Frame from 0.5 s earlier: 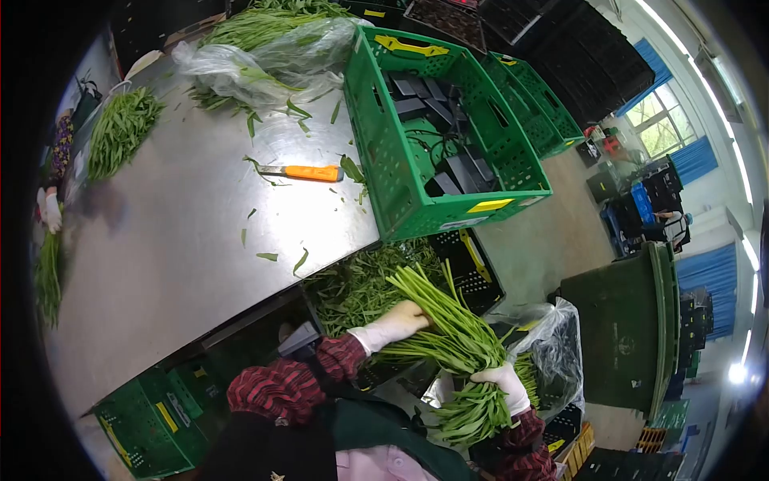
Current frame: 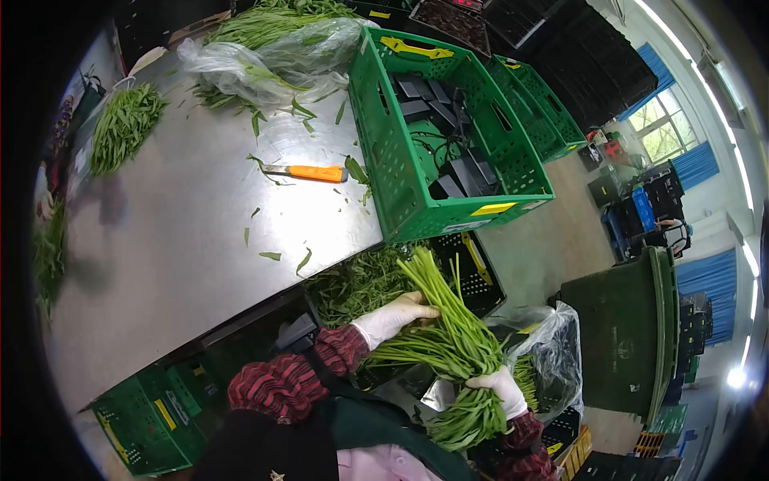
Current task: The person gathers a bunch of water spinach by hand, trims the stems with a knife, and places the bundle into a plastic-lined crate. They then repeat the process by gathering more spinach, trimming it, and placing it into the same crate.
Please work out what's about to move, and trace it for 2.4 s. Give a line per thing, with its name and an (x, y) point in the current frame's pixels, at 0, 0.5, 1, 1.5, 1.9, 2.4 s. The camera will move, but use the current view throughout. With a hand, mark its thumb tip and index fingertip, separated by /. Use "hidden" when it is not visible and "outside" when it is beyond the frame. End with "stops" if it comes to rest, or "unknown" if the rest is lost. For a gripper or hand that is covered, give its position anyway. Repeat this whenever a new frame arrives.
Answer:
left hand: (435, 314)/(435, 311) (408, 304)/(410, 306) (429, 324)/(431, 324) (413, 314)/(417, 314) (364, 286)/(368, 295) (432, 349)/(436, 334)
right hand: (473, 380)/(466, 359) (482, 380)/(473, 352) (473, 383)/(470, 359) (475, 391)/(471, 360) (478, 393)/(478, 368) (472, 383)/(485, 364)

